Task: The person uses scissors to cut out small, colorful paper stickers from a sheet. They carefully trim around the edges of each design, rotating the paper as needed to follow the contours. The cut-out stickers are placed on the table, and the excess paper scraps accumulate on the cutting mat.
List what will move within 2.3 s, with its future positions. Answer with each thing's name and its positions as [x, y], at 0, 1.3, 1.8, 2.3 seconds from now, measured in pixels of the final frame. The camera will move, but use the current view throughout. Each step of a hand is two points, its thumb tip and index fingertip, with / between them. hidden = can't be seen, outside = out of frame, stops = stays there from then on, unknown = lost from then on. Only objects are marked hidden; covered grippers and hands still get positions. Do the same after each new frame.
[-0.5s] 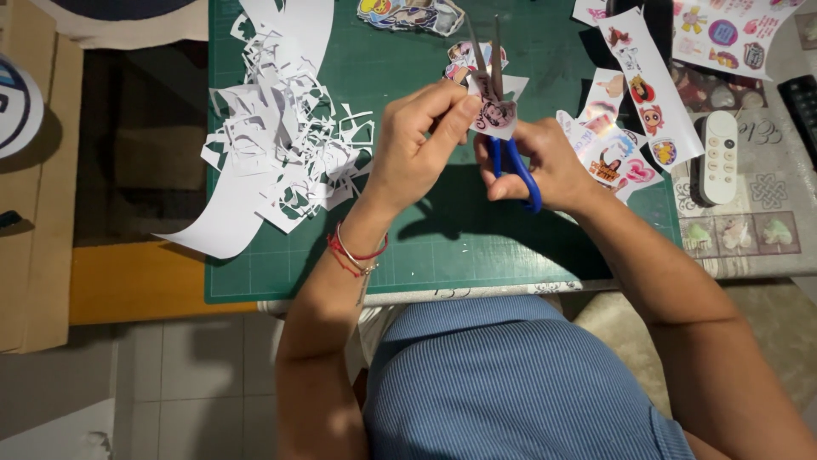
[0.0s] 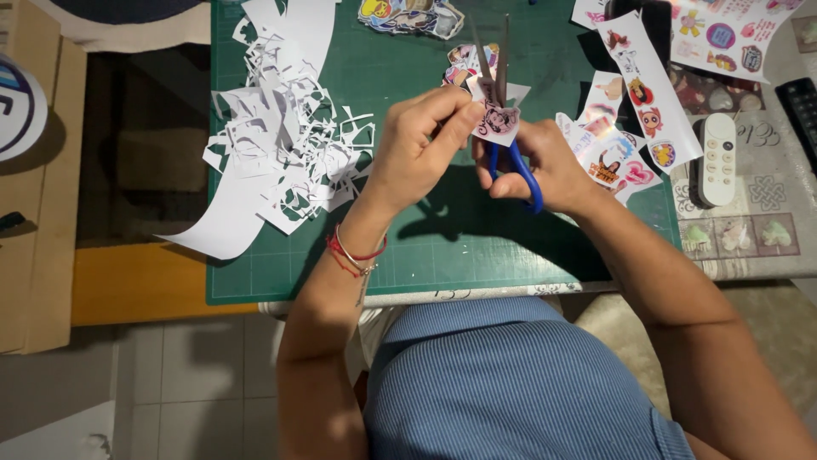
small paper piece with pink cartoon sticker: [495, 114] [455, 89] [464, 97] [462, 95]
left hand: [476, 109]/[466, 136] [439, 84]/[439, 100] [456, 94]/[454, 106] [467, 106]/[460, 114]

